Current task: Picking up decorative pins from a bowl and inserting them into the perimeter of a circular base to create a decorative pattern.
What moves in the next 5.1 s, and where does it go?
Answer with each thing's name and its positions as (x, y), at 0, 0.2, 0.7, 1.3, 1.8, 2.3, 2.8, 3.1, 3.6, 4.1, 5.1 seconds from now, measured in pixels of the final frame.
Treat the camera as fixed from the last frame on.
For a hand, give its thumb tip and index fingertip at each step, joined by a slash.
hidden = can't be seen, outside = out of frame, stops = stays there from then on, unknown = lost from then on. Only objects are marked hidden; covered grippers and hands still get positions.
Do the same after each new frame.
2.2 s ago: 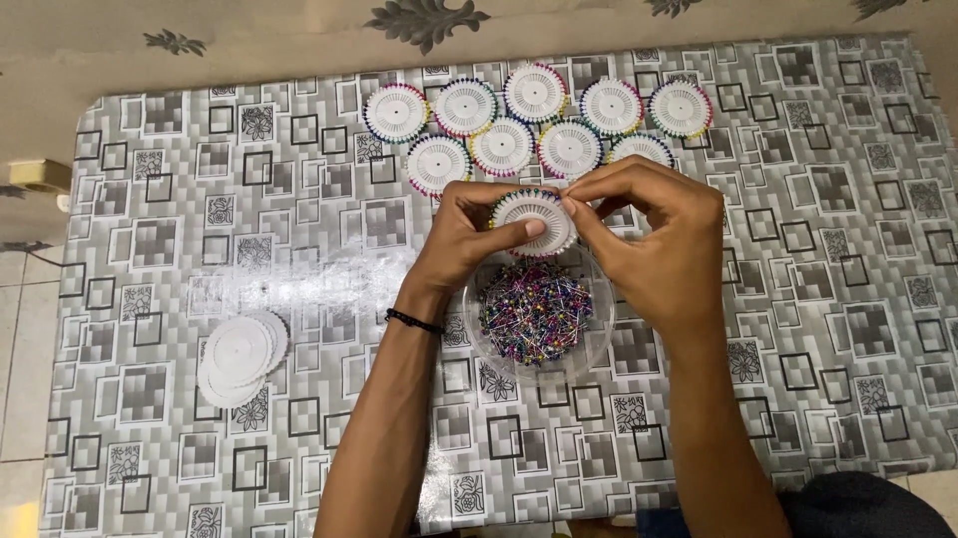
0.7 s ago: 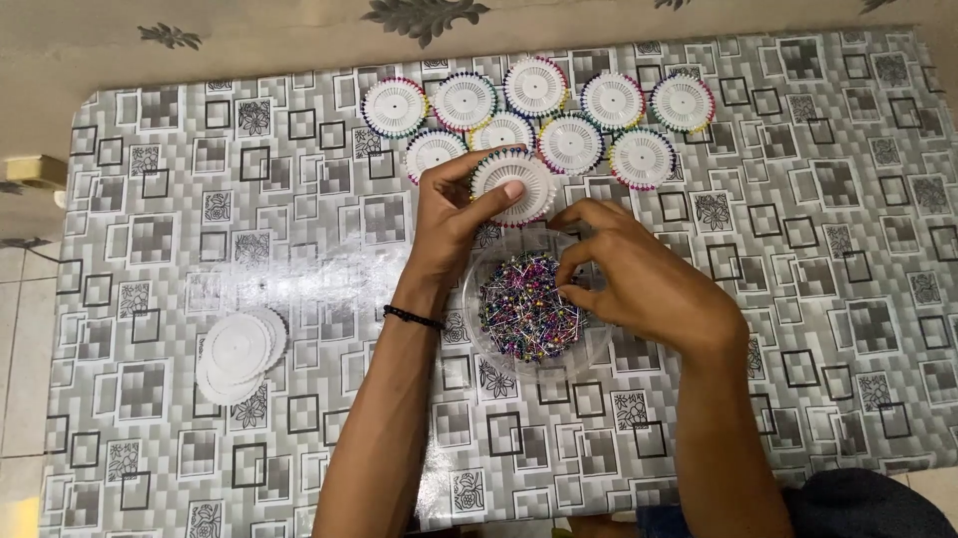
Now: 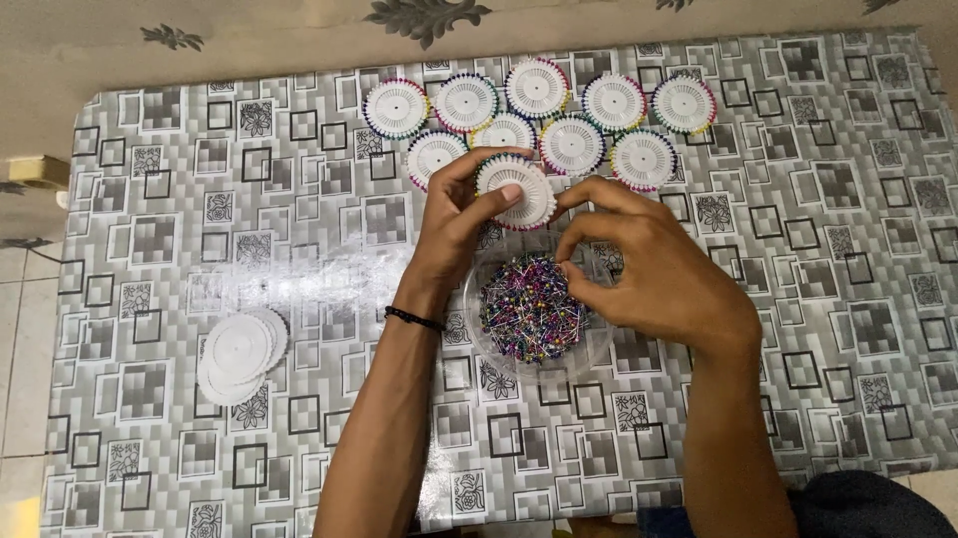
white pin wheel: (515, 191) (507, 191) (499, 198) (498, 201) (496, 202) (521, 216) (522, 221) (522, 220) (523, 223) (525, 224) (532, 231)
ball-head pin: hidden hidden hidden hidden (536, 289) (555, 180) (554, 180) (555, 180) (558, 181) (562, 193) (562, 207)
left hand: (520, 191)/(526, 156) (503, 188)/(501, 153) (506, 172)/(502, 165) (498, 174)/(502, 165) (499, 171)/(497, 169) (535, 207)/(525, 180) (541, 216)/(537, 183) (541, 215)/(536, 184) (545, 219)/(543, 188) (546, 221)/(546, 190) (548, 219)/(554, 190)
right hand: (563, 277)/(561, 269) (559, 282)/(558, 267) (556, 302)/(551, 300) (555, 292)/(542, 287) (543, 297)/(532, 289) (567, 188)/(568, 178) (565, 188)/(568, 181) (569, 188)/(572, 179) (571, 193)/(573, 185) (565, 197)/(576, 188) (564, 217)/(586, 187)

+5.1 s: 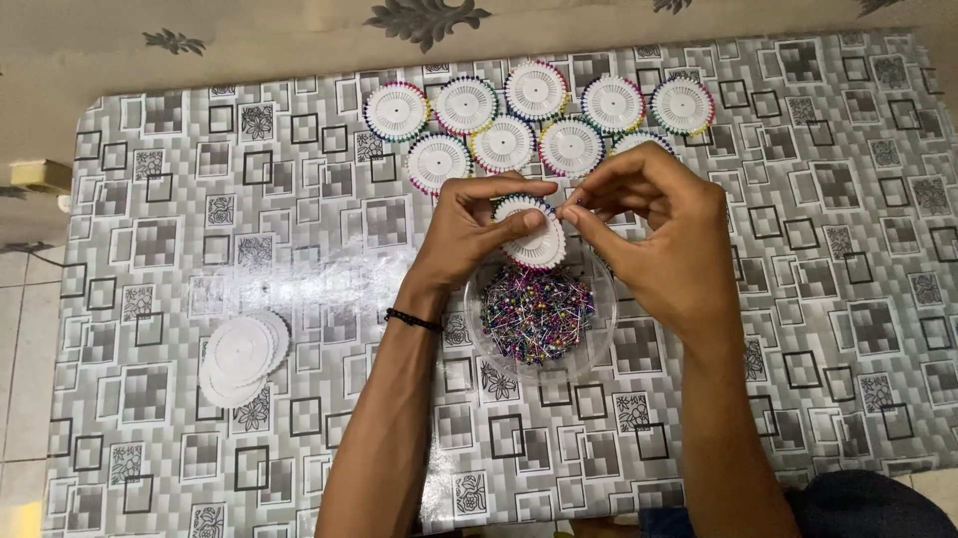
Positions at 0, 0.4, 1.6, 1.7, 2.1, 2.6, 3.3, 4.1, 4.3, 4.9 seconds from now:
white pin wheel: (530, 232) (529, 227) (541, 221) (542, 221) (538, 213) (521, 187) (505, 173) (512, 181) (506, 176) (496, 172)
ball-head pin: (560, 208) (556, 201) (570, 189) (570, 188) hidden hidden hidden hidden hidden hidden
left hand: (546, 219)/(551, 190) (542, 210)/(546, 182) (539, 221)/(547, 178) (537, 219)/(547, 176) (536, 213)/(536, 171) (515, 184)/(506, 146) (500, 170)/(482, 128) (505, 181)/(500, 131) (500, 177)/(493, 135) (489, 172)/(477, 132)
right hand: (562, 218)/(583, 187) (559, 211)/(570, 194) (575, 195)/(585, 180) (573, 195)/(577, 181) (557, 218)/(576, 172) (598, 184)/(607, 164) (557, 321)/(536, 280) (556, 314)/(540, 307) (568, 276)/(556, 253) (571, 332)/(558, 321)

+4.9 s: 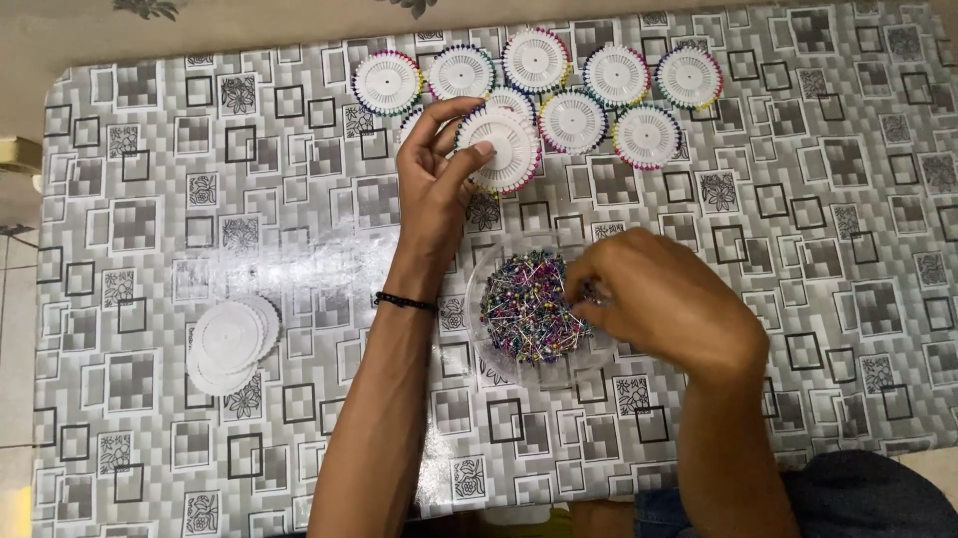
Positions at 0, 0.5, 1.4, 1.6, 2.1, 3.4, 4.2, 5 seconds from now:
white pin wheel: (497, 149) (491, 147) (492, 148) (490, 146) (489, 124) (511, 131) (465, 109) (504, 147)
clear bowl of colorful pins: (540, 306) (555, 272) (527, 280) stops
left hand: (489, 149)/(477, 106) (484, 148)/(468, 107) (481, 151)/(467, 107) (481, 148)/(466, 107) (483, 128)/(455, 79) (499, 135)/(479, 87) (462, 123)/(428, 75) (499, 158)/(489, 102)
right hand: (574, 318)/(561, 307) (597, 248)/(587, 222) (586, 237)/(562, 175) (592, 258)/(562, 206) (522, 254)/(531, 227) (503, 232)/(509, 226) (493, 237)/(499, 232) (510, 237)/(545, 196)

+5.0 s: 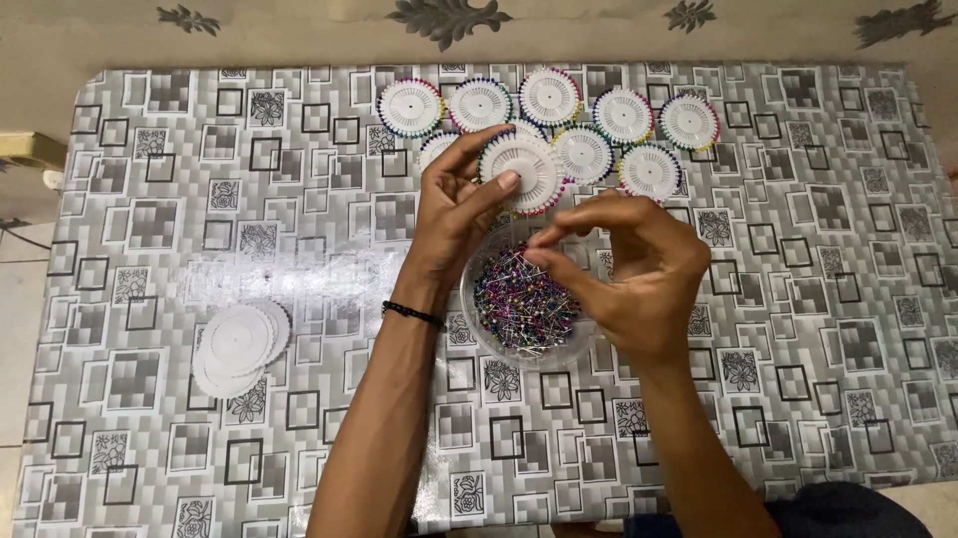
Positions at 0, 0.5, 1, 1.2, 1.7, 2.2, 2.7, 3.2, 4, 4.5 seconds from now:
white pin wheel: (521, 173) (521, 174) (535, 211) (538, 214) (543, 219) (544, 220) (540, 213) (507, 177) (516, 186) (530, 208)
ball-head pin: (525, 247) (522, 269) (580, 181) (575, 182) (572, 180) (569, 183) (567, 178) hidden hidden hidden
left hand: (517, 183)/(509, 131) (517, 181)/(510, 133) (543, 210)/(550, 175) (548, 215)/(553, 180) (552, 218)/(559, 187) (556, 226)/(562, 189) (551, 215)/(557, 178) (512, 176)/(508, 143) (526, 182)/(520, 145) (539, 205)/(544, 169)
right hand: (529, 255)/(564, 219) (520, 278)/(532, 272) (592, 184)/(611, 170) (588, 181)/(606, 173) (586, 179)/(602, 174) (578, 184)/(591, 182) (581, 183)/(572, 187) (579, 222)/(563, 211) (542, 306)/(535, 301) (607, 186)/(611, 183)

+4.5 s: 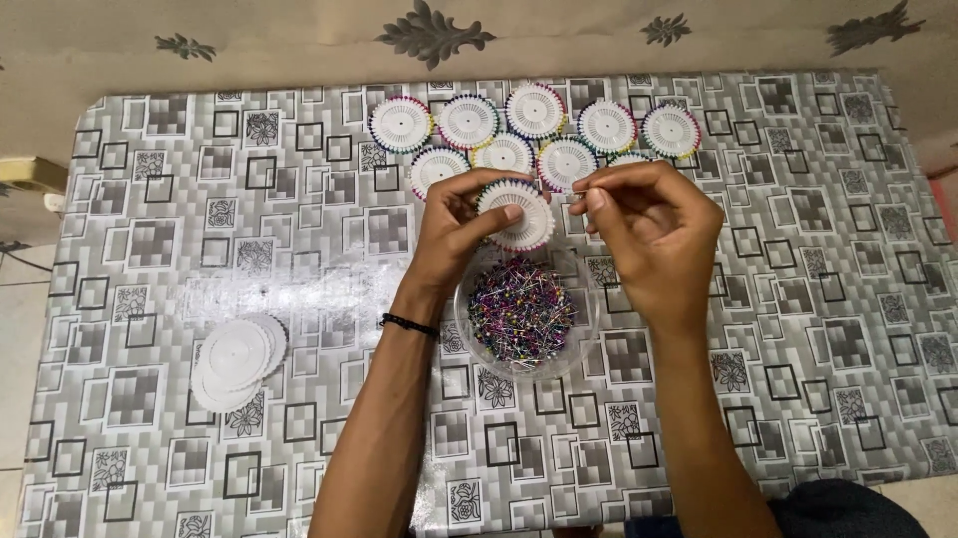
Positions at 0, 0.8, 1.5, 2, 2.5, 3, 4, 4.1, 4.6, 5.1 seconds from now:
ball-head pin: (572, 193) (561, 201) (555, 201) (552, 195) (554, 191) hidden hidden hidden hidden hidden
left hand: (525, 213)/(529, 178) (530, 222)/(537, 188) (536, 226)/(542, 192) (534, 222)/(539, 186) (533, 215)/(538, 182) (519, 203)/(520, 172) (514, 199)/(514, 168) stops
right hand: (588, 192)/(592, 189) (579, 197)/(582, 195) (564, 207)/(560, 200) (567, 203)/(557, 194) (573, 201)/(560, 193) (580, 199)/(568, 193) (528, 320)/(513, 288) stops

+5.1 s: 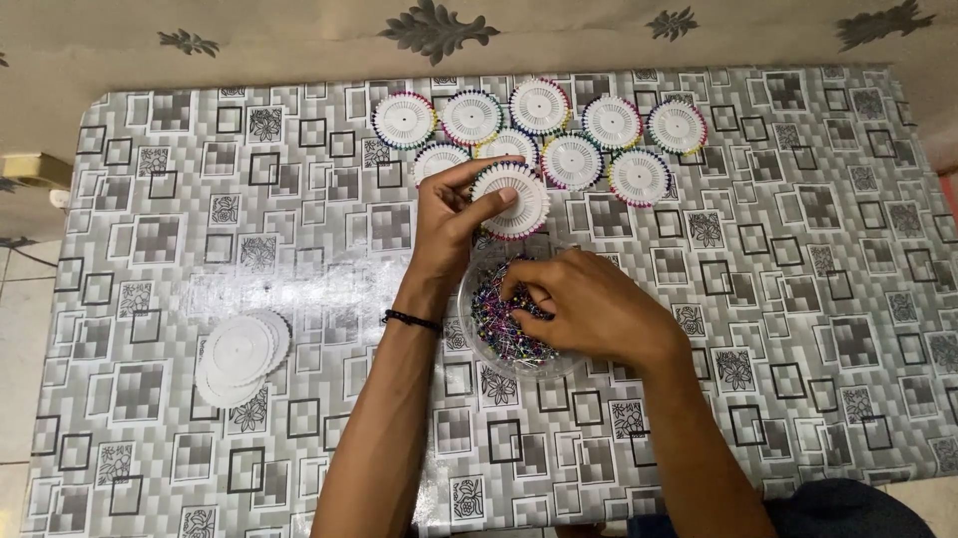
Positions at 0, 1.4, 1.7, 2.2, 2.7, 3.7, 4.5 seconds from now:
ball-head pin: hidden hidden hidden hidden hidden (498, 282) (569, 188)
left hand: (521, 195)/(520, 160) (521, 197)/(521, 161) (522, 196)/(521, 163) (519, 198)/(520, 161) (521, 196)/(521, 163) (522, 198)/(524, 162) (532, 209)/(538, 175)
right hand: (528, 324)/(512, 291) (515, 315)/(505, 282) (524, 310)/(507, 290) (529, 307)/(511, 296) (519, 331)/(492, 304) (509, 300)/(500, 285) (590, 185)/(593, 180)

